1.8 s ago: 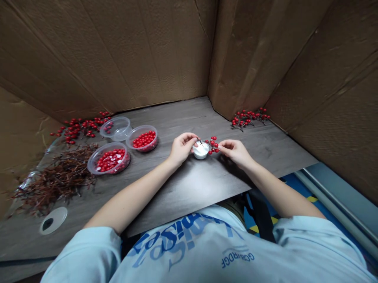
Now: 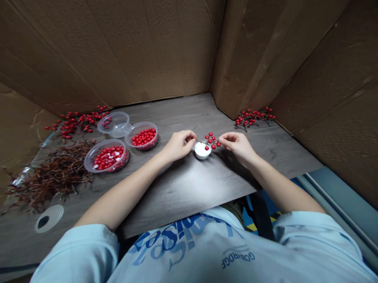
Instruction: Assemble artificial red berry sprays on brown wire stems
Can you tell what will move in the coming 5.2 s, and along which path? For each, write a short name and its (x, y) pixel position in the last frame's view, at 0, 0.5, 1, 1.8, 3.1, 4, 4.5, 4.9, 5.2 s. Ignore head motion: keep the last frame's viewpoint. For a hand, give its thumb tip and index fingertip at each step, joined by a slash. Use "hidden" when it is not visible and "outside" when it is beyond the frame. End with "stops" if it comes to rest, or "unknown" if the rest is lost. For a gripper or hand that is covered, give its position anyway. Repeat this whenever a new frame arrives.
red berry spray on brown stem: (210, 141) (182, 137) (159, 153) (148, 145) (147, 146) (149, 147) stops
left hand: (194, 141)/(197, 141) (174, 146)/(176, 146) (154, 162)/(153, 165) (148, 156)/(149, 158) (143, 155)/(146, 154) (149, 157)/(150, 160) stops
right hand: (217, 139)/(220, 142) (188, 132)/(191, 135) (147, 130)/(144, 130) (143, 136)/(140, 138) (157, 151)/(157, 152) (158, 154)/(160, 156) (160, 157)/(163, 157) stops

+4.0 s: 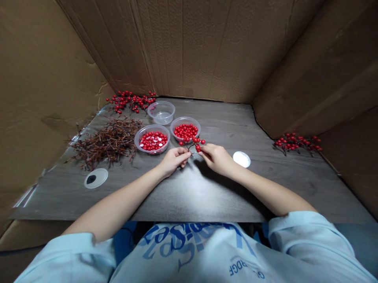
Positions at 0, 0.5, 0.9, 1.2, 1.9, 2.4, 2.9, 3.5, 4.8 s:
right hand: (200, 153)/(198, 155) (200, 156)/(200, 157) (201, 156)/(199, 155) (201, 156)/(198, 155) (201, 154)/(198, 153) (200, 160)/(198, 156) (199, 161)/(196, 156) (199, 161)/(195, 156) (183, 124)/(181, 124)

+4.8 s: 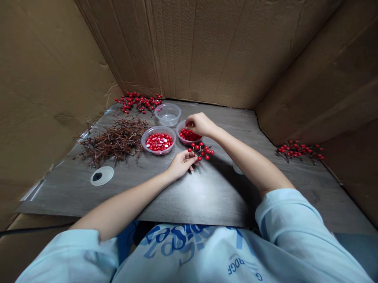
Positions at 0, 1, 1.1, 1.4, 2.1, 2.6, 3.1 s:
red berry spray on brown stem: (200, 151) (197, 151) (197, 151) (198, 151) (200, 150) (235, 146) (310, 160)
left hand: (201, 158)/(195, 157) (200, 155)/(194, 155) (200, 156)/(194, 155) (199, 156)/(194, 155) (202, 156)/(195, 155) (238, 159)/(228, 155) (306, 171)/(296, 169)
right hand: (189, 127)/(186, 127) (203, 160)/(203, 158) (203, 160)/(204, 157) (203, 161)/(203, 158) (204, 160)/(203, 157) (238, 162)/(237, 157) (315, 177)/(311, 168)

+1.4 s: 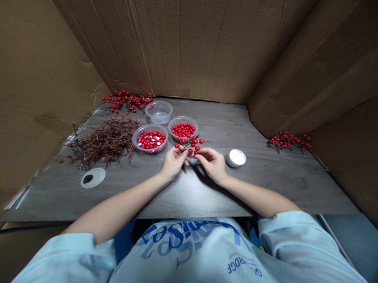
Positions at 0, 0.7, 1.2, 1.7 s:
red berry spray on brown stem: (190, 146) (192, 145) (225, 138) (297, 148)
left hand: (192, 151)/(187, 151) (194, 151)/(188, 151) (229, 151)/(219, 148) (294, 159)/(285, 158)
right hand: (196, 155)/(195, 153) (197, 155)/(196, 152) (229, 154)/(229, 149) (302, 163)/(298, 156)

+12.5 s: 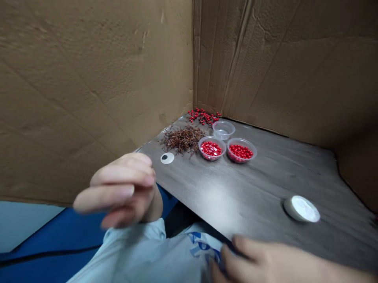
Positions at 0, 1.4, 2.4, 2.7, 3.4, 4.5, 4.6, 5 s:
bare brown wire stem: hidden hidden (188, 125) (188, 127) (244, 134) (307, 206) (305, 208) (304, 208)
left hand: (103, 223)/(128, 173) (182, 139)/(182, 135) (178, 139)/(180, 138) (184, 137)/(185, 133) (242, 137)/(241, 139) (306, 200)/(305, 201) (306, 202)/(305, 202) (301, 202)/(301, 204)
right hand: (231, 280)/(223, 277) (183, 132)/(181, 130) (193, 123)/(192, 120) (193, 124)/(195, 121) (241, 147)/(240, 145) (316, 217)/(302, 208) (314, 217)/(300, 208) (314, 216)/(298, 211)

